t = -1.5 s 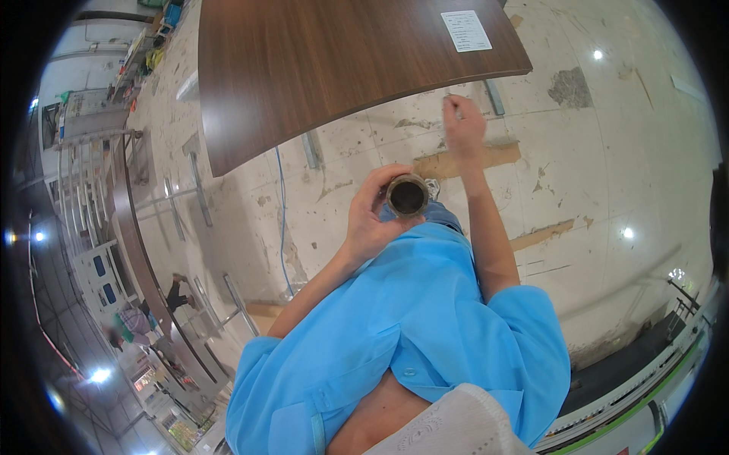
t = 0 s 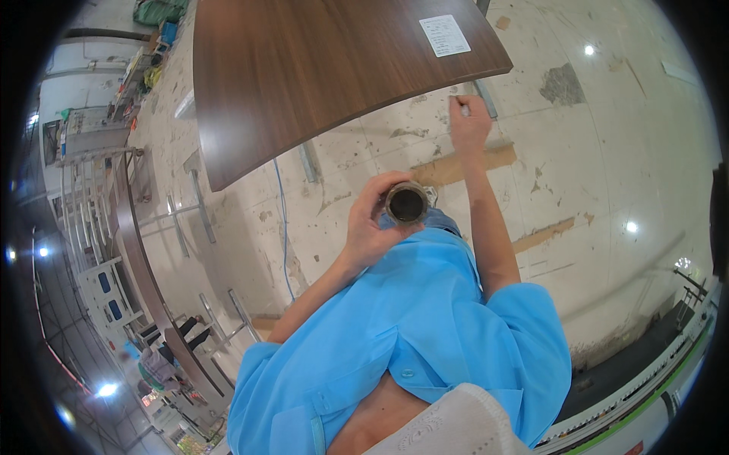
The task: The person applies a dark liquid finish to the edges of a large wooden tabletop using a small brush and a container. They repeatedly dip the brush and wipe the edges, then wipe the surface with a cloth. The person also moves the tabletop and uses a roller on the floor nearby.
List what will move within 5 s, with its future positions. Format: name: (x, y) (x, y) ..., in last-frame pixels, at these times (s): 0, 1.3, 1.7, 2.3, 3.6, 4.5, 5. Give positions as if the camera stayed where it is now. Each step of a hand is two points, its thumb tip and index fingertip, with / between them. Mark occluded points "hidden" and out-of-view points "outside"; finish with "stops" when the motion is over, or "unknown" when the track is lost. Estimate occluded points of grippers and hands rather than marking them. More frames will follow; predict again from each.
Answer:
small jar of dark finish: (407, 204) (416, 206) (411, 188) (406, 177) (404, 178) (384, 202) (290, 215)
small thin brush: (453, 97) (469, 97) (490, 80) (479, 80) (506, 72) (392, 151) (269, 180)
stained white cloth: (465, 110) (479, 112) (484, 110) (483, 95) (498, 114) (416, 187) (343, 61)
left hand: (420, 228)/(409, 178) (427, 232)/(420, 180) (423, 216)/(416, 161) (419, 206)/(411, 151) (418, 207)/(410, 152) (391, 229)/(386, 178) (307, 234)/(282, 196)
right hand: (451, 100)/(454, 99) (468, 100)/(470, 98) (485, 88)/(487, 84) (476, 84)/(479, 82) (502, 82)/(504, 80) (393, 170)/(388, 166) (330, 27)/(330, 19)

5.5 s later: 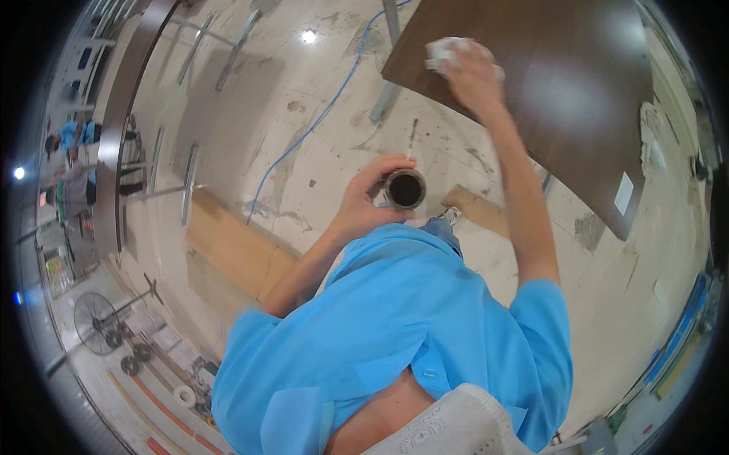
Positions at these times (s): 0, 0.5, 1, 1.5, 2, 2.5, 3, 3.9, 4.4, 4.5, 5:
small jar of dark finish: (404, 190) (448, 200) (542, 247) (516, 238) (491, 214) (570, 223) (601, 291) (609, 305) (596, 290) (591, 285) (591, 278)
small thin brush: (411, 140) (467, 154) (567, 208) (531, 197) (502, 170) (581, 192) (618, 261) (633, 265) (596, 217) (592, 213) (591, 200)
stained white cloth: (453, 56) (498, 124) (629, 255) (539, 146) (491, 118) (624, 248) (610, 268) (620, 292) (586, 244) (579, 239) (578, 220)
left hand: (411, 216)/(412, 165) (448, 230)/(461, 180) (532, 273)/(558, 233) (512, 263)/(526, 219) (494, 239)/(499, 193) (567, 245)/(579, 206) (592, 310)/(611, 280) (603, 321)/(616, 293) (589, 307)/(607, 276) (584, 303)/(603, 271) (580, 296)/(603, 265)
right hand: (448, 72)/(451, 51) (491, 142)/(489, 121) (625, 260)/(635, 250) (527, 161)/(530, 142) (481, 136)/(479, 121) (620, 255)/(627, 245) (622, 258)/(620, 259) (628, 275)/(625, 271) (594, 228)/(591, 224) (589, 223)/(586, 219) (591, 209)/(589, 206)

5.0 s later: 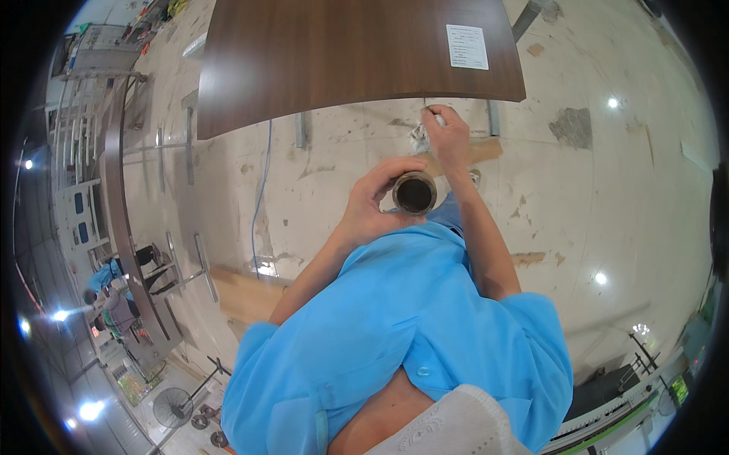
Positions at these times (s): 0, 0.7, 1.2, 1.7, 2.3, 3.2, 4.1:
small jar of dark finish: (413, 193) (413, 192) (411, 157) (419, 161) (410, 161) (380, 171) (392, 169)
small thin brush: (425, 104) (452, 100) (465, 131) (434, 173) (430, 185) (434, 95) (450, 94)
stained white cloth: (424, 134) (447, 127) (474, 160) (506, 169) (450, 205) (424, 129) (438, 125)
left hand: (420, 223)/(422, 167) (417, 225)/(423, 168) (417, 183)/(412, 133) (419, 178)/(420, 136) (413, 177)/(410, 135) (395, 193)/(379, 151) (405, 194)/(392, 149)
right hand: (430, 112)/(432, 110) (452, 107)/(455, 106) (477, 139)/(481, 132) (453, 188)/(449, 183) (442, 193)/(442, 191) (434, 106)/(436, 103) (452, 102)/(454, 97)

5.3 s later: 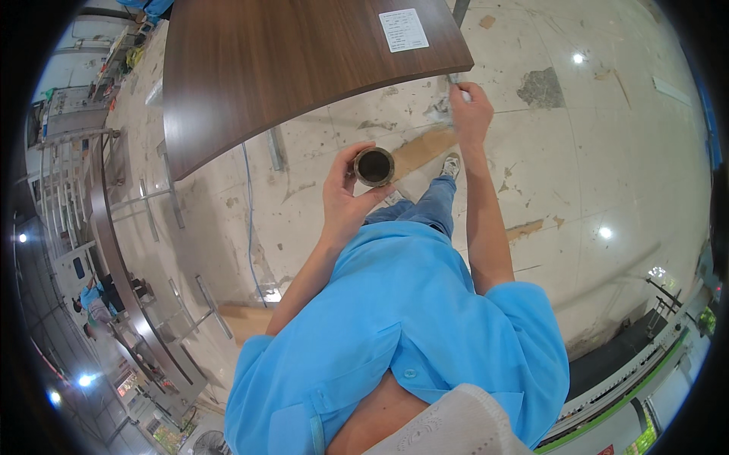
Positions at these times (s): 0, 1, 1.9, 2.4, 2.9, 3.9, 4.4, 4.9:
small jar of dark finish: (374, 166) (378, 169) (354, 182) (333, 192) (378, 172) (320, 50) (327, 44) (323, 44)
small thin brush: (450, 80) (466, 78) (416, 66) (494, 53) (546, 51) (481, 112) (469, 111) (426, 100)
stained white cloth: (444, 107) (452, 113) (405, 114) (314, 95) (532, 84) (465, 156) (456, 157) (430, 153)
left hand: (392, 192)/(373, 146) (396, 192)/(377, 147) (380, 198)/(354, 154) (364, 216)/(332, 165) (397, 197)/(377, 143) (345, 58)/(318, 42) (353, 52)/(326, 36) (335, 66)/(307, 56)
right hand: (447, 88)/(450, 87) (459, 88)/(459, 88) (406, 88)/(410, 81) (277, 119)/(276, 116) (542, 59)/(546, 58) (479, 126)/(478, 124) (465, 127)/(464, 124) (429, 122)/(424, 115)

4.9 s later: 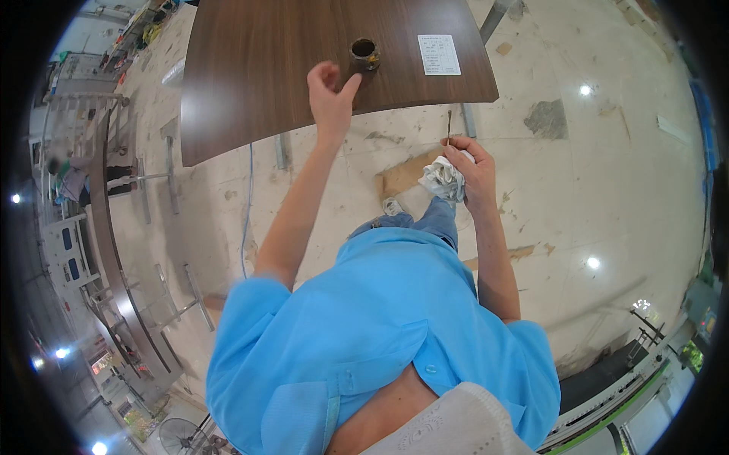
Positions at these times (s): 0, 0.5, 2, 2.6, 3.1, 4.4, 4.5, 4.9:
small jar of dark finish: (364, 55) (364, 55) (364, 55) (364, 55) (364, 55) (505, 209) (519, 213) (564, 162)
small thin brush: (449, 127) (416, 133) (431, 160) (431, 164) (453, 146) (537, 159) (546, 160) (570, 120)
stained white cloth: (445, 177) (424, 179) (441, 168) (449, 189) (463, 178) (555, 157) (564, 167) (584, 134)
left hand: (365, 80)/(338, 65) (412, 155)/(418, 149) (429, 169)/(435, 171) (419, 167)/(423, 162) (396, 123)/(368, 109) (507, 207)/(478, 205) (521, 210)/(494, 207) (561, 168)/(545, 151)
right hand: (449, 148)/(444, 141) (423, 157)/(428, 135) (439, 156)/(432, 159) (457, 154)/(453, 147) (463, 143)/(454, 143) (547, 162)/(540, 156) (557, 165)/(549, 159) (577, 127)/(573, 122)

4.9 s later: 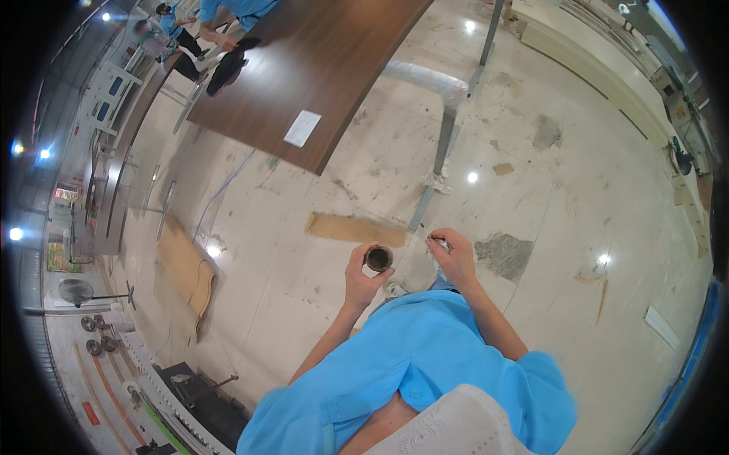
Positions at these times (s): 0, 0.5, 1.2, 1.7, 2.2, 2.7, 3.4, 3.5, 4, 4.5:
small jar of dark finish: (378, 259) (511, 174) (549, 66) (543, 21) outside outside outside (539, 1) (541, 8) (542, 8)
small thin brush: (427, 232) (560, 173) hidden hidden (551, 31) outside (549, 21) (548, 22) (543, 20) (541, 18)
stained white cloth: (439, 254) (569, 196) (578, 190) (572, 101) (554, 34) outside (553, 14) (552, 16) (548, 14) (546, 12)
left hand: (391, 270)/(376, 245) (503, 200)/(497, 170) (552, 95)/(545, 74) (546, 47)/(537, 33) (536, 15)/(527, 4) (538, 2)/outside (537, 14)/(532, 9) (537, 16)/(533, 12) (539, 24)/(536, 18) (538, 23)/(537, 18)
right hand: (431, 242)/(432, 237) (559, 183)/(557, 180) (575, 180)/(574, 186) (568, 160)/(570, 165) (552, 32)/(552, 34) (555, 1)/(555, 2) (550, 21)/(550, 23) (549, 22)/(549, 25) (546, 20)/(546, 22) (544, 18)/(544, 20)

